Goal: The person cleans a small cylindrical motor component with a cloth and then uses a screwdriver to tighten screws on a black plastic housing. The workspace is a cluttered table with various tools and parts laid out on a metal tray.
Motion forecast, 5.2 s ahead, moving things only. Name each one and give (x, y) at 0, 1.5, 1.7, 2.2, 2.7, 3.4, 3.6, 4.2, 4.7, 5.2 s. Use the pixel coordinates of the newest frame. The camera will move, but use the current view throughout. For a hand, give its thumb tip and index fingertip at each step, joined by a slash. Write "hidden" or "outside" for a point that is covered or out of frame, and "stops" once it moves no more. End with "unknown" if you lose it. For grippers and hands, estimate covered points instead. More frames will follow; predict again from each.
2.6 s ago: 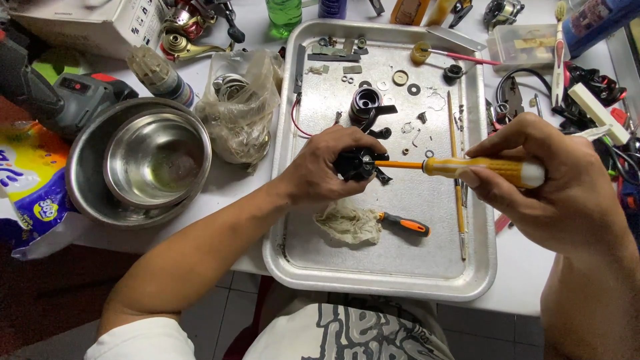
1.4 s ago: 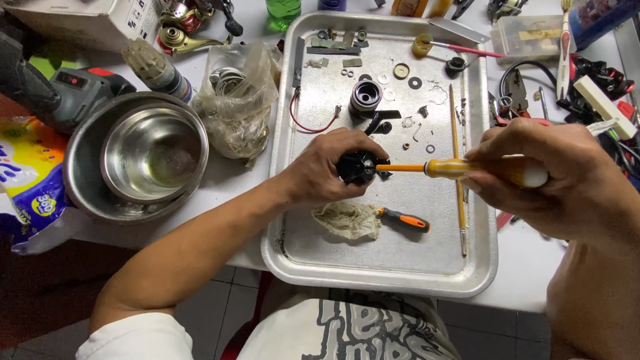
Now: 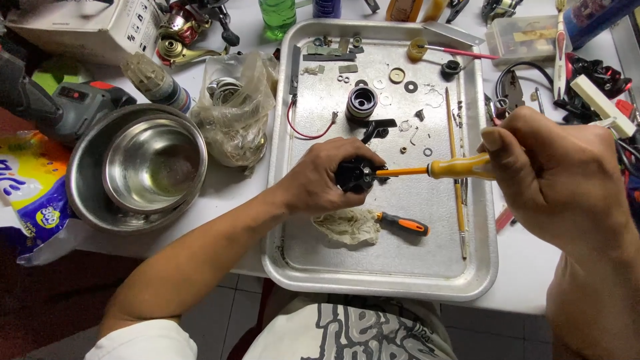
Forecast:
yellow screwdriver: (460, 168) (458, 161) (459, 161) (496, 155) (470, 159) (462, 170) (462, 172) (458, 167) (449, 168) (456, 158)
black fishing reel housing: (356, 174) (352, 170) (352, 170) (348, 164) (349, 168) stops
left hand: (369, 192)/(380, 163) (362, 191)/(379, 163) (364, 191)/(378, 165) (362, 191)/(375, 163) (361, 196)/(377, 169) (363, 196)/(379, 172) (363, 197)/(379, 171) (361, 193)/(376, 169) (356, 190)/(371, 168) (356, 197)/(375, 174)
right hand: (489, 137)/(507, 163) (483, 155)/(500, 130) (481, 164)/(511, 123) (530, 132)/(555, 121) (493, 133)/(514, 130) (479, 162)/(502, 150) (480, 172)/(497, 156) (471, 162)/(486, 143) (461, 170)/(479, 162) (502, 127)/(500, 117)

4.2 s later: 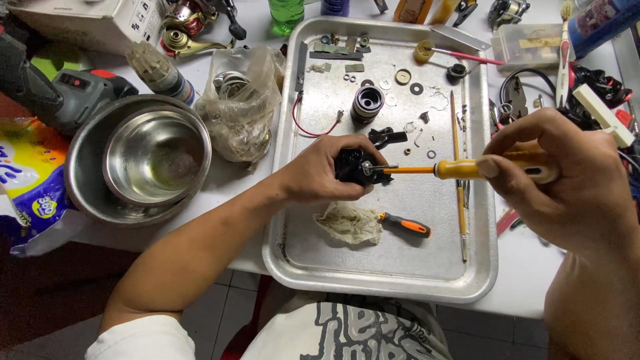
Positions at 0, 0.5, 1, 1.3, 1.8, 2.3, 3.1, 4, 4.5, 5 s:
yellow screwdriver: (466, 170) (458, 170) (464, 161) (463, 162) (463, 166) (465, 160) (469, 166) (465, 156) (465, 151) (469, 145)
right hand: (479, 165)/(495, 147) (470, 172)/(489, 166) (513, 132)/(510, 122) (489, 176)/(512, 120) (488, 154)/(487, 131) (482, 181)/(499, 121) (480, 185)/(482, 132) (481, 168)/(483, 109) (489, 133)/(484, 113) (489, 155)/(491, 130)

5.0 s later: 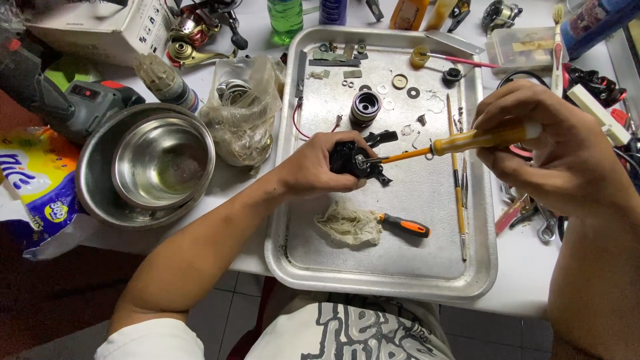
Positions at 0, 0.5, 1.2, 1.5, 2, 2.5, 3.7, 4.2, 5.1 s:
yellow screwdriver: (458, 143) (492, 151) (465, 233) (453, 246) (437, 239) stops
right hand: (480, 153)/(480, 129) (516, 141)/(518, 124) (476, 271)/(477, 238) (459, 252)/(464, 227) (430, 200)/(417, 188) (429, 196)/(423, 191) (477, 142)/(484, 137) (468, 155)/(473, 149) (441, 247)/(459, 243)

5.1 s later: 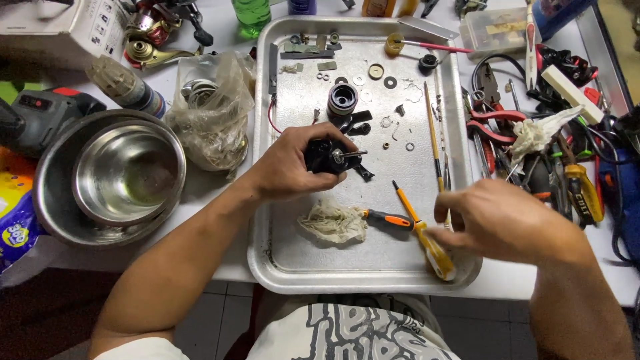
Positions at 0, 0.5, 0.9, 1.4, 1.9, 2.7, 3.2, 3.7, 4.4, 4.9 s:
yellow screwdriver: (422, 232) (467, 198) (436, 162) (431, 167) (429, 168) (422, 170) (421, 170) (422, 167) (422, 164) (423, 160)
black fishing reel housing: (327, 156) (322, 156) (328, 160) (333, 169) (333, 171) (328, 168) stops
left hand: (343, 179)/(353, 152) (339, 181)/(350, 151) (340, 177)/(349, 149) (343, 186)/(353, 163) (342, 188)/(354, 163) (334, 188)/(347, 165) stops
right hand: (427, 239)/(445, 233) (472, 228)/(484, 214) (453, 167)/(462, 150) (443, 169)/(451, 158) (440, 173)/(449, 159) (452, 176)/(457, 141) (460, 168)/(456, 140) (452, 176)/(456, 134) (472, 163)/(454, 126) (451, 168)/(461, 118)

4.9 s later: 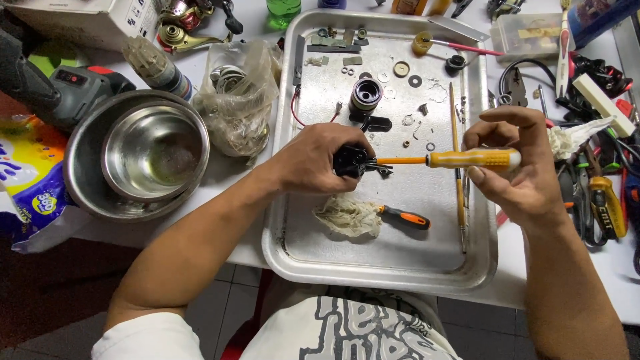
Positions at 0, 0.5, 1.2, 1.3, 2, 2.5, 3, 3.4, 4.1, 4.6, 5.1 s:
yellow screwdriver: (447, 160) (450, 158) (454, 220) (432, 243) (415, 257) stops
black fishing reel housing: (351, 160) (352, 163) (347, 152) (349, 154) (360, 175) (359, 174) (359, 170) (359, 170) (358, 169) (357, 172) (361, 175)
left hand: (356, 180)/(368, 159) (357, 181)/(370, 160) (356, 170)/(364, 144) (357, 174)/(368, 149) (365, 195)/(379, 170) (366, 191)/(378, 169) (366, 186)/(378, 163) (367, 187)/(377, 161) (367, 187)/(379, 164) (370, 192)/(384, 171) (371, 196)/(389, 171)
right hand: (474, 170)/(489, 121) (473, 175)/(479, 149) (481, 239)/(470, 213) (457, 262)/(452, 239) (380, 183)/(387, 164) (379, 178)/(384, 167) (469, 150)/(476, 138) (472, 158)/(475, 143) (469, 169)/(469, 160) (463, 172)/(469, 159) (412, 182)/(412, 162)

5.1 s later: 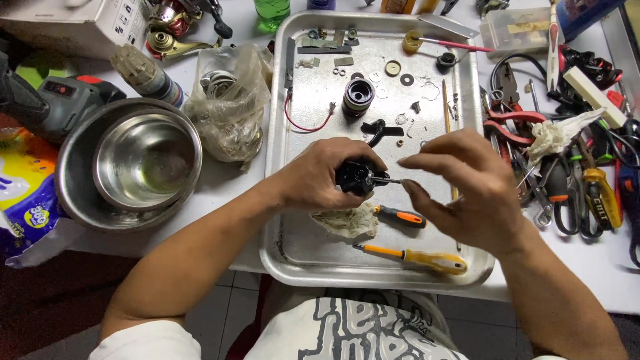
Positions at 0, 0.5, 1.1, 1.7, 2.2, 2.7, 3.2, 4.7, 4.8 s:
black fishing reel housing: (355, 176) (356, 182) (357, 185) (357, 184) (350, 169) (333, 136) (337, 145) (329, 125) (335, 131)
thin silver retaining ring: hidden hidden hidden hidden (405, 173) (418, 156) stops
left hand: (366, 197)/(383, 171) (368, 201)/(381, 178) (363, 203)/(377, 183) (358, 201)/(377, 180) (361, 186)/(374, 165) (354, 156)/(358, 124) (359, 164)/(364, 132) (353, 141)/(349, 109) (359, 150)/(355, 117)
right hand: (406, 182)/(406, 161) (372, 188)/(379, 175) (371, 195)/(380, 179) (374, 190)/(381, 176) (404, 178)/(412, 161) (424, 174)/(420, 146) (418, 157)/(433, 151) (609, 75)/(614, 78) (571, 82)/(576, 82)

